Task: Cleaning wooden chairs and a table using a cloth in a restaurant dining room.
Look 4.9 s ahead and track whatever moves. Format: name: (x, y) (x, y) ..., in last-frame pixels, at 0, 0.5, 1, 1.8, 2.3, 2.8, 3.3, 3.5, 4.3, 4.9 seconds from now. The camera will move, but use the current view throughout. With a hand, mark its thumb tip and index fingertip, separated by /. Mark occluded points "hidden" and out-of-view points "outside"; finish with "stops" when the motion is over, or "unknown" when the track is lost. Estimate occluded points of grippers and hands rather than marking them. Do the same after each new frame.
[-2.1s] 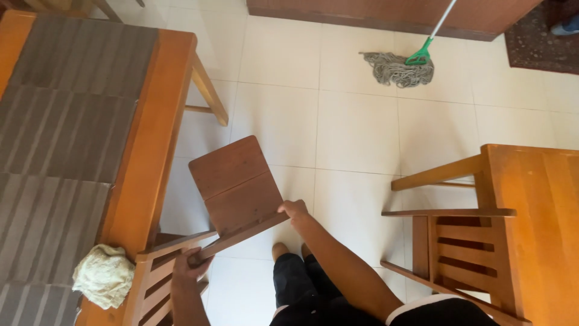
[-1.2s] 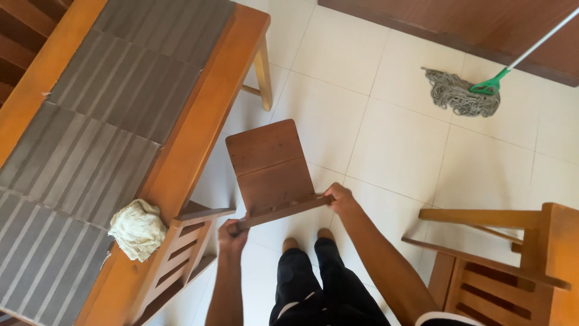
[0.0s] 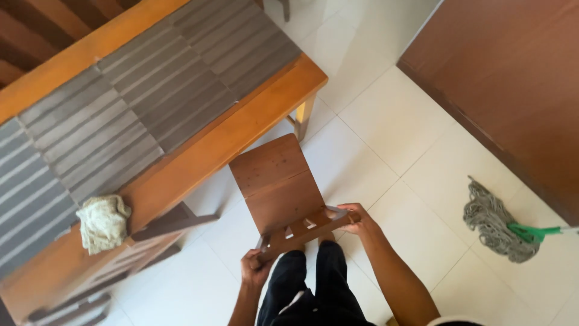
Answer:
wooden slat-back chair: (282, 201) (298, 195) (289, 142) (314, 37) (312, 21) (313, 15) (288, 16) stops
left hand: (258, 249)/(266, 243) (276, 246)/(285, 231) (265, 182)/(275, 172) (282, 73)/(295, 70) (275, 58)/(282, 57) (271, 51)/(279, 53) (249, 62)/(250, 69) (243, 58)/(241, 59) (201, 126)/(198, 122) (187, 124)/(183, 120)
right hand: (339, 207)/(334, 209) (355, 190)/(341, 193) (336, 123)/(330, 132) (357, 2)/(350, 26) outside/(334, 10) outside/(339, 9) outside/(328, 10) outside/(307, 6) (234, 57)/(229, 60) (207, 69)/(204, 73)

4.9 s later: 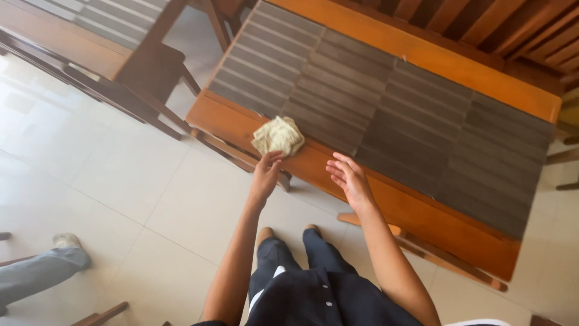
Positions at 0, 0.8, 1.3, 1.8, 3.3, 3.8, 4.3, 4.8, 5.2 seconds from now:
pale yellow cleaning cloth: (278, 138) (278, 138) (320, 170) (352, 172) (355, 170) (351, 91) stops
wooden slat-back chair: (134, 87) (134, 87) (134, 87) (134, 87) (134, 87) (134, 87) (286, 177) (270, 174) (262, 168)
left hand: (279, 160)/(281, 150) (276, 150)/(278, 142) (301, 166)/(303, 160) (345, 168)/(341, 167) (334, 160)/(334, 156) (259, 143)/(237, 135) (248, 152)/(247, 154) (270, 182)/(256, 177) (248, 179)/(238, 170)
right hand: (340, 160)/(334, 152) (336, 163)/(337, 156) (325, 170)/(341, 166) (360, 174)/(363, 169) (371, 166)/(373, 162) (323, 193)/(334, 184) (312, 202)/(316, 193) (271, 211)/(276, 202) (239, 202)/(242, 196)

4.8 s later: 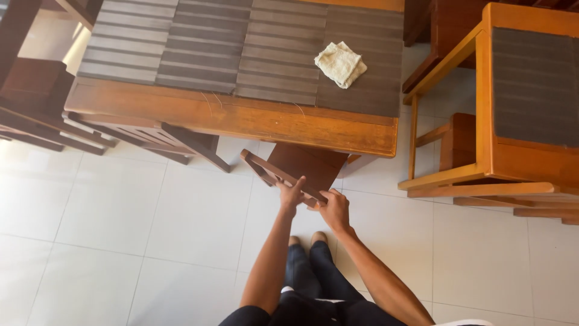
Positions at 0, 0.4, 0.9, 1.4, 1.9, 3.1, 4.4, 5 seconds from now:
wooden slat-back chair: (297, 170) (282, 169) (243, 186) (237, 160) stops
wooden slat-back chair: (158, 141) (158, 141) (158, 141) (158, 141) (158, 141) (158, 118) (153, 149) (142, 143)
left hand: (304, 176)/(287, 177) (279, 183)/(265, 179) (220, 202)/(216, 196) (192, 220)/(178, 220) (145, 173)/(132, 164) (109, 107)/(87, 109) (80, 102)/(69, 90) (182, 150)/(181, 141)
right hand: (319, 202)/(320, 191) (287, 205)/(287, 199) (232, 216)/(230, 209) (234, 188)/(232, 184) (198, 156)/(198, 154) (172, 112)/(182, 96) (86, 178)/(98, 181) (205, 181)/(208, 180)

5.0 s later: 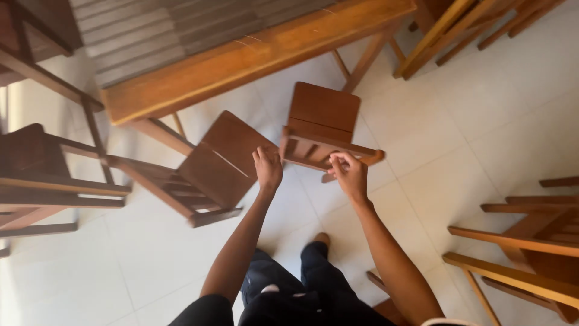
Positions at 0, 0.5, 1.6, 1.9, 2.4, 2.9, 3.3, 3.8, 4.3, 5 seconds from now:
pale yellow cleaning cloth: outside outside outside outside outside outside (359, 84) (329, 132) (320, 118) (288, 102)
left hand: (275, 152)/(267, 145) (338, 122)/(334, 115) (350, 26)/(346, 22) (332, 14)/(325, 15) outside/(306, 17) (349, 19)/(339, 14) (361, 109)/(343, 107) (328, 166)/(316, 165) (308, 164)/(302, 166) (310, 163)/(304, 167)
right hand: (333, 157)/(332, 156) (386, 120)/(382, 120) outside outside outside outside (366, 78)/(351, 70) (337, 137)/(332, 129) (319, 123)/(314, 111) (289, 106)/(281, 94)

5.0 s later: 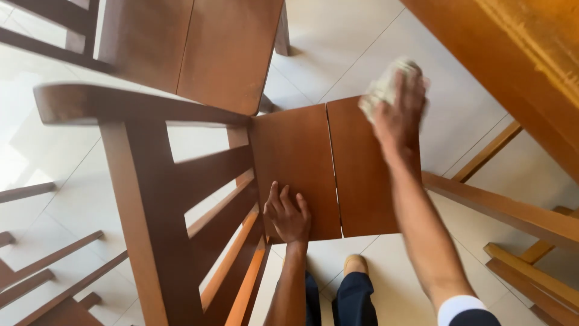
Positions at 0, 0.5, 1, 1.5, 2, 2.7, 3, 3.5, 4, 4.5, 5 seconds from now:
pale yellow cleaning cloth: (394, 92) (411, 183) (342, 209) (321, 141) (407, 226) (276, 247) (273, 202) (341, 170) (294, 243) (301, 168) (398, 139)
left hand: (297, 194)/(285, 186) (292, 198)/(283, 189) (289, 201)/(284, 192) (293, 204)/(286, 194) (296, 243)/(296, 233) (258, 257)/(243, 264) (258, 250)/(239, 258) (269, 247)/(267, 246) (289, 265)/(270, 263) (302, 237)/(284, 216) (306, 237)/(285, 216)
right hand: (387, 99)/(404, 70) (401, 195)/(404, 168) (334, 226)/(321, 198) (303, 150)/(302, 125) (392, 230)/(393, 206) (265, 248)/(255, 225) (257, 205)/(252, 177) (329, 173)/(332, 146) (294, 250)/(278, 228) (292, 179)/(281, 156) (385, 142)/(394, 114)

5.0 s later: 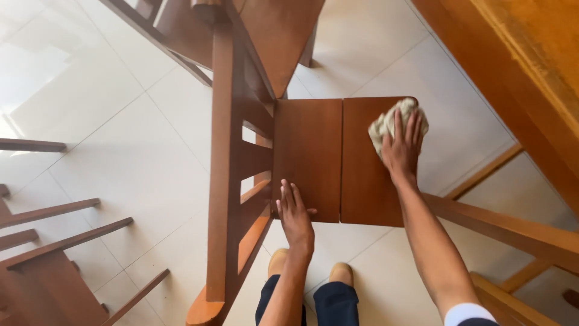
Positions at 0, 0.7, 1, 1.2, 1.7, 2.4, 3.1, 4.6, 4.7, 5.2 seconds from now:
pale yellow cleaning cloth: (398, 129) (392, 168) (337, 202) (376, 192) (264, 222) (228, 195) (184, 136) (268, 148) (262, 137) (276, 158)
left hand: (308, 206)/(293, 183) (308, 204)/(292, 182) (311, 208)/(292, 184) (300, 219)/(287, 206) outside/(215, 275) (200, 309)/(188, 280) outside/(191, 285) (320, 221)/(293, 191) (323, 230)/(297, 195) (320, 229)/(300, 200)
right hand: (386, 133)/(396, 109) (376, 176)/(395, 153) (323, 216)/(323, 193) (364, 187)/(364, 165) (276, 254)/(267, 199) (257, 227)/(240, 179) (220, 147)/(185, 108) (276, 119)/(263, 116) (273, 112)/(259, 111) (281, 140)/(270, 138)

